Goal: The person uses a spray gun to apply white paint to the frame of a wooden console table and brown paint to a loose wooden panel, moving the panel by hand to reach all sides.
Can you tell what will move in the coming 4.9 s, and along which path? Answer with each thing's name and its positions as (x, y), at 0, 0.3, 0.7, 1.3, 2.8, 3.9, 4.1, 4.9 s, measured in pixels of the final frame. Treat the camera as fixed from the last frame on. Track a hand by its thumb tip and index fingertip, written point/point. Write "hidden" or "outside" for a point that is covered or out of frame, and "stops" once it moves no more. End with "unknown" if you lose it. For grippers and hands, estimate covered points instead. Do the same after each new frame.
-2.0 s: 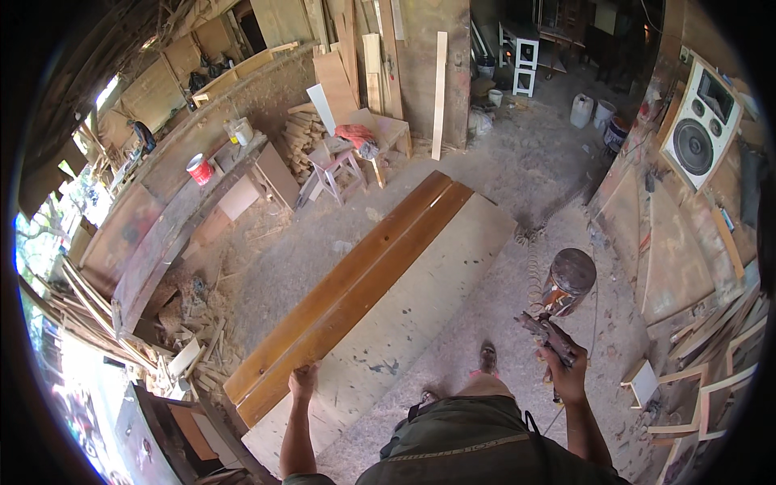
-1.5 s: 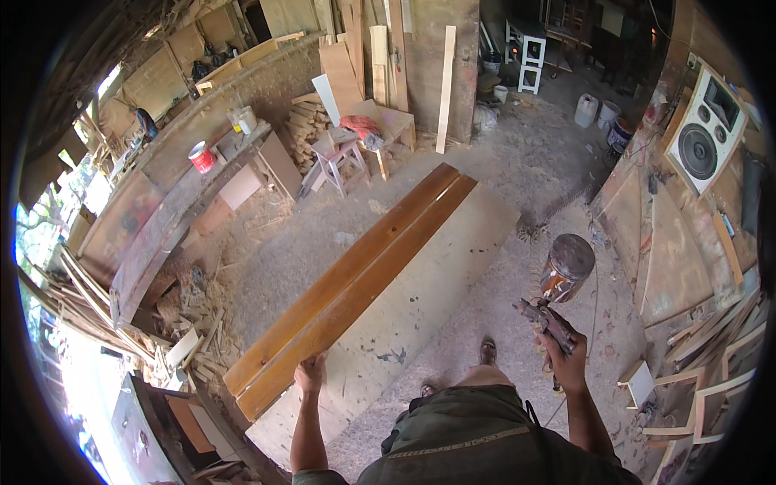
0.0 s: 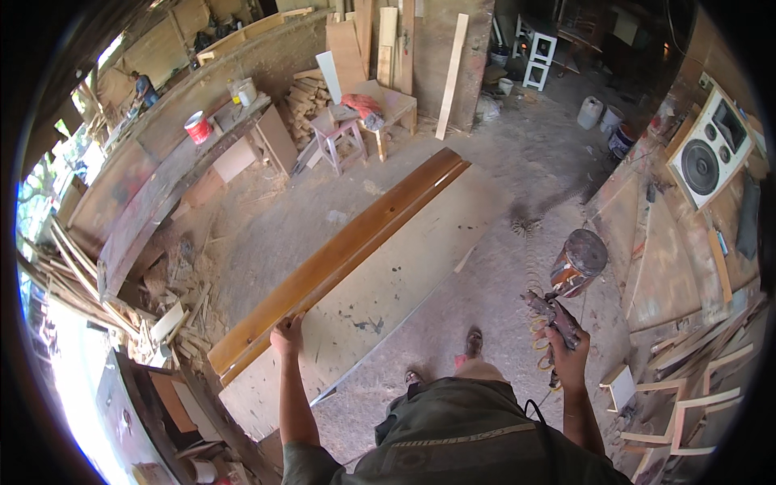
spray gun with paint cup: (563, 293) (558, 293) (550, 297) (535, 296) (548, 303) (563, 313) (568, 319) (556, 305)
long brown wooden panel: (337, 256) (327, 264) (312, 283) (313, 283) (329, 264) (338, 255) (338, 256) (351, 246)
left hand: (302, 316)/(294, 328) (302, 320)/(286, 314) (315, 312)/(296, 305) (256, 394)/(229, 408) (343, 308)/(311, 293) (331, 296)/(313, 294) (328, 296)/(309, 289) (400, 397)/(405, 387)
right hand: (548, 331)/(551, 313) (549, 329)/(550, 320) (543, 327)/(541, 314) (531, 329)/(532, 321) (535, 339)/(537, 325) (546, 350)/(555, 328) (549, 355)/(558, 332) (538, 333)/(545, 314)

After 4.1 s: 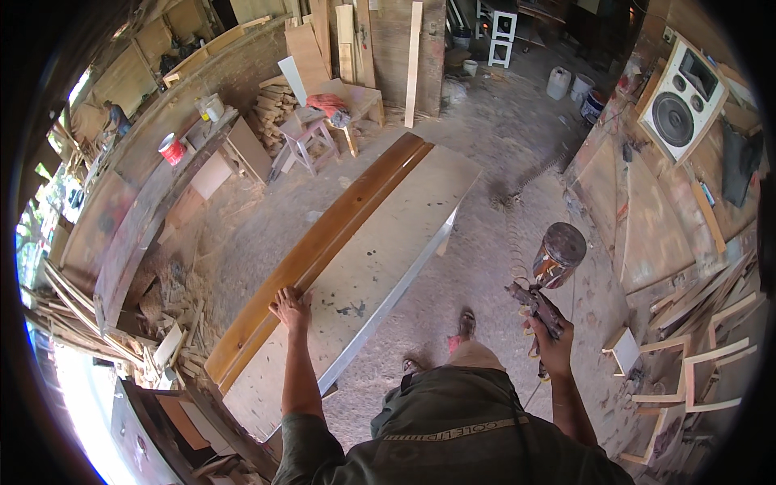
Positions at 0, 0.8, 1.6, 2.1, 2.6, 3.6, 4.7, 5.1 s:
spray gun with paint cup: (546, 284) (534, 272) (489, 271) (461, 295) (445, 321) (480, 249) (464, 232) (461, 228)
long brown wooden panel: (313, 251) (323, 239) (323, 239) hidden hidden hidden hidden hidden
left hand: (310, 292)/(291, 287) (390, 383)/(394, 372) (443, 420)/(441, 419) (460, 328)/(465, 323) (455, 346)/(460, 343) (455, 362)/(454, 350) stops
right hand: (531, 322)/(538, 298) (520, 302)/(525, 282) (476, 291)/(481, 279) (457, 312)/(456, 307) (447, 337)/(443, 332) (465, 259)/(471, 249) (455, 242)/(459, 233) (451, 239)/(455, 229)

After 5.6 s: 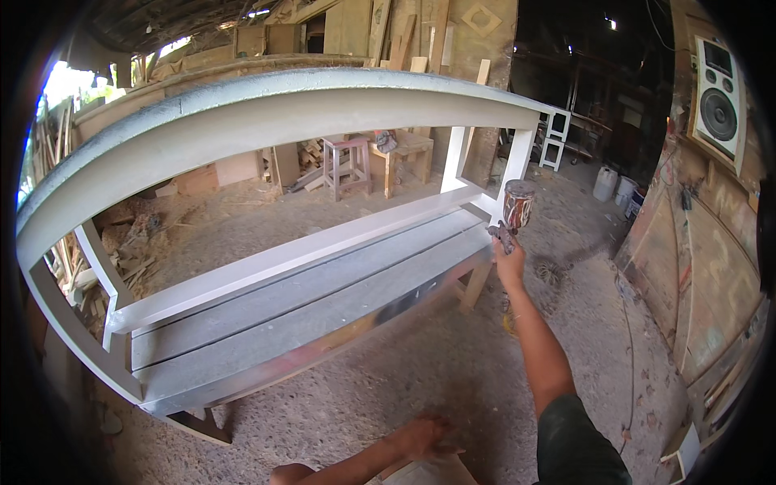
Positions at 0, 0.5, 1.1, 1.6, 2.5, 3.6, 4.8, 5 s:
spray gun with paint cup: (510, 224) (508, 210) (455, 234) (373, 261) (210, 309) (149, 350) (113, 333) (85, 310)
left hand: (458, 450)/(455, 429) (448, 450)/(437, 435) (441, 451)/(434, 435) (436, 451)/(426, 436) (420, 457)/(414, 440) (411, 464)/(397, 444) (399, 467)/(386, 446) (397, 467)/(386, 446)
right hand: (495, 237)/(499, 230) (491, 225)/(493, 220) (443, 267)/(446, 267) (366, 309)/(370, 289) (224, 365)/(221, 335) (170, 399)/(162, 369) (144, 404)/(128, 362) (113, 389)/(101, 340)

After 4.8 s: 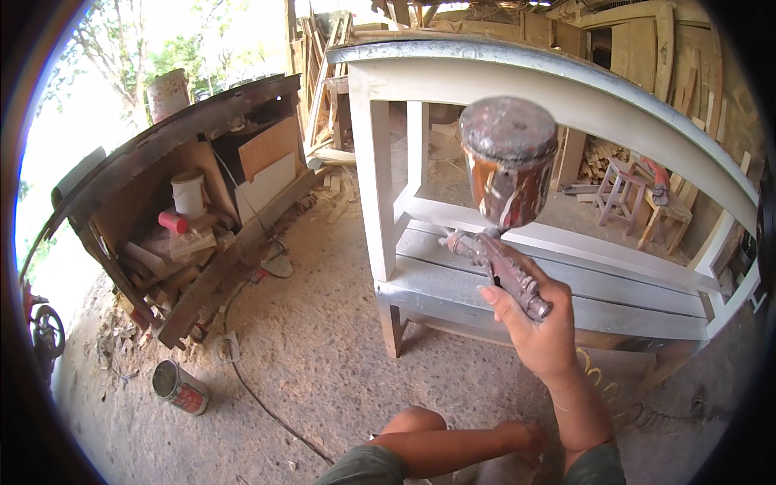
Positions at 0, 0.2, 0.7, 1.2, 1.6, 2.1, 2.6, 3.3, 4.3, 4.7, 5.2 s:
spray gun with paint cup: (503, 218) (517, 182) (516, 156) (479, 261) (459, 305) (625, 355) (726, 364) hidden (743, 335) (719, 362) hidden
left hand: (532, 470)/(535, 448) (531, 468)/(535, 447) (529, 468)/(534, 447) (532, 461)/(537, 445) (534, 465)/(539, 447) (535, 478)/(543, 462) outside/(570, 483) outside/(571, 477) stops
right hand: (484, 294)/(492, 251) (493, 265)/(502, 216) (490, 241)/(499, 190) (466, 329)/(472, 289) (456, 358)/(459, 326) (602, 401)/(604, 388) (709, 365)/(718, 361) (739, 326)/(748, 321) (726, 344)/(734, 340) (705, 366)/(712, 363) (741, 334)/(747, 331)

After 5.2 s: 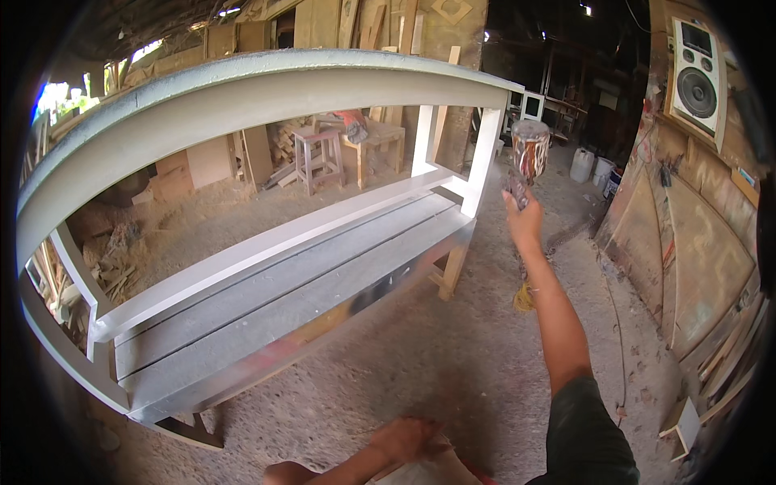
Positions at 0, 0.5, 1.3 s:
spray gun with paint cup: (524, 173) (542, 121) (523, 201)
right hand: (504, 195)/(514, 185) (521, 144)/(532, 135) (504, 220)/(512, 212)

